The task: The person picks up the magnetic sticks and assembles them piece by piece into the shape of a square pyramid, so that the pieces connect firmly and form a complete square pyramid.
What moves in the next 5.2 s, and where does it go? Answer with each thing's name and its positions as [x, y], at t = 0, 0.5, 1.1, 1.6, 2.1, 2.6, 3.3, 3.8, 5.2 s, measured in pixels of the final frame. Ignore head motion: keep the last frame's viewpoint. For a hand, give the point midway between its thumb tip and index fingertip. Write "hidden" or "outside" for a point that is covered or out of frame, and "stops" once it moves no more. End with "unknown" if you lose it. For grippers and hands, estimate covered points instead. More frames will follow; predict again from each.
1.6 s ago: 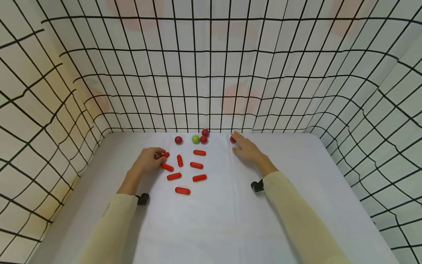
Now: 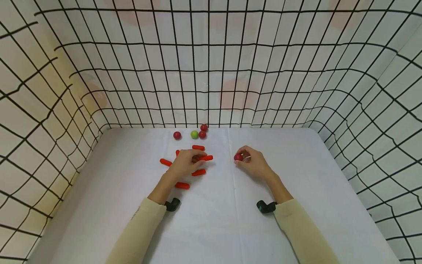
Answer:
red magnetic ball: [238, 158] [232, 164] [232, 165] [233, 166] stops
red magnetic stick: [206, 158] [218, 164] [221, 166] stops
red magnetic ball: [177, 135] [177, 135] [177, 135] [177, 135] [177, 135] [177, 135] [176, 138] [183, 144] [213, 167]
left hand: [209, 159] [219, 164] [221, 166] [222, 167] [220, 162] [189, 138] [183, 138] [189, 143] [218, 168]
right hand: [239, 158] [233, 165] [230, 166] [226, 167] stops

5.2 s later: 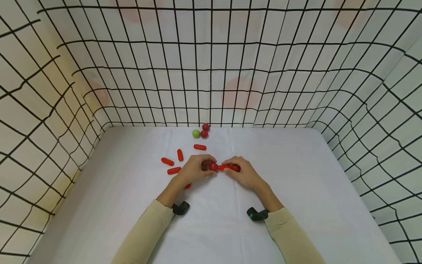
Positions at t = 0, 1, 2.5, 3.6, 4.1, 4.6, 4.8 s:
red magnetic ball: [235, 168] [241, 183] [231, 187] stops
red magnetic stick: [224, 167] [234, 171] [230, 176] [231, 178] stops
red magnetic ball: [214, 166] [228, 164] [228, 164] [229, 165] stops
red magnetic stick: hidden [200, 171] [216, 164] [218, 165] stops
left hand: [219, 168] [204, 171] [216, 165] [217, 166] [215, 162] [204, 144] [204, 137]

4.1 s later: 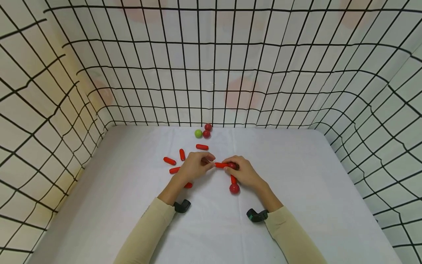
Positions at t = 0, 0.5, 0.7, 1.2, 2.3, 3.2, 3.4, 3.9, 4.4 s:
red magnetic ball: [206, 134] [206, 134] [206, 134] [206, 134] [211, 149] [207, 165] [209, 166] [211, 166] [213, 167]
red magnetic stick: [188, 186] [188, 186] [188, 186] [188, 186] [185, 193] [182, 200] stops
left hand: [218, 162] [207, 144] [207, 137] [212, 134] [216, 149] [213, 167] [215, 168] stops

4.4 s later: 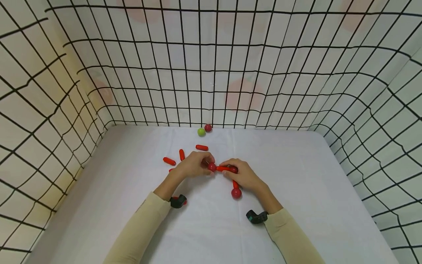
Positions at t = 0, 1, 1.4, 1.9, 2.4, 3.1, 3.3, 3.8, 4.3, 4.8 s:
red magnetic ball: [236, 194] [222, 198] [221, 197] [217, 196] [215, 196] [206, 190] [206, 191] [207, 192] stops
red magnetic stick: [235, 183] [232, 190] [232, 191] [229, 193] [227, 192] [219, 188] stops
red magnetic ball: [233, 169] [240, 181] [242, 185] [240, 188] [238, 188] [231, 186] stops
red magnetic stick: [223, 169] [231, 172] [234, 173] [236, 176] [237, 178] [230, 177] stops
red magnetic ball: [212, 167] [225, 165] [229, 165] [232, 168] [233, 167] [229, 164] stops
red magnetic stick: [179, 200] [179, 201] [180, 197] [195, 179] [210, 165] [218, 163] stops
left hand: [217, 169] [189, 195] [187, 198] [199, 181] [211, 167] [217, 163] stops
right hand: [225, 169] [231, 168] [234, 168] [235, 169] [236, 167] [231, 165] [230, 165] [230, 166] [231, 166] [225, 165]

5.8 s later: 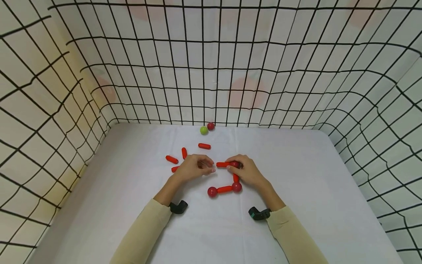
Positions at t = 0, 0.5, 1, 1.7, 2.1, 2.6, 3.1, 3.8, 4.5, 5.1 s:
red magnetic ball: [211, 126] [211, 126] [210, 127] [212, 126] [211, 130] [210, 145] [210, 161] [212, 164] stops
left hand: [217, 167] [214, 137] [216, 125] [217, 126] [217, 128] [215, 144] [215, 160] [217, 165] [214, 167] [217, 192]

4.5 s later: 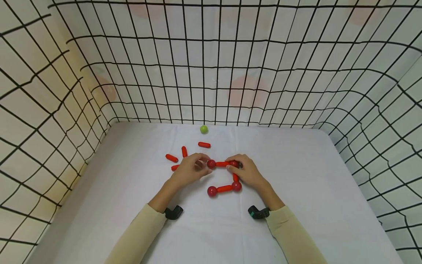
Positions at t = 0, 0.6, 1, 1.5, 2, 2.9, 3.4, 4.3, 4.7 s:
red magnetic ball: [212, 191] [212, 189] [212, 188] [212, 189] [212, 190] [212, 190] [213, 191] [210, 185] [209, 182]
red magnetic stick: [201, 157] [201, 157] [201, 157] [201, 157] [201, 155] [211, 173] stops
left hand: [214, 166] [217, 191] [213, 175] [206, 156] [205, 156] [214, 171] stops
right hand: [229, 165] [229, 164] [230, 164] [230, 165] [228, 165] [229, 164] [229, 171] [222, 185] [231, 174]

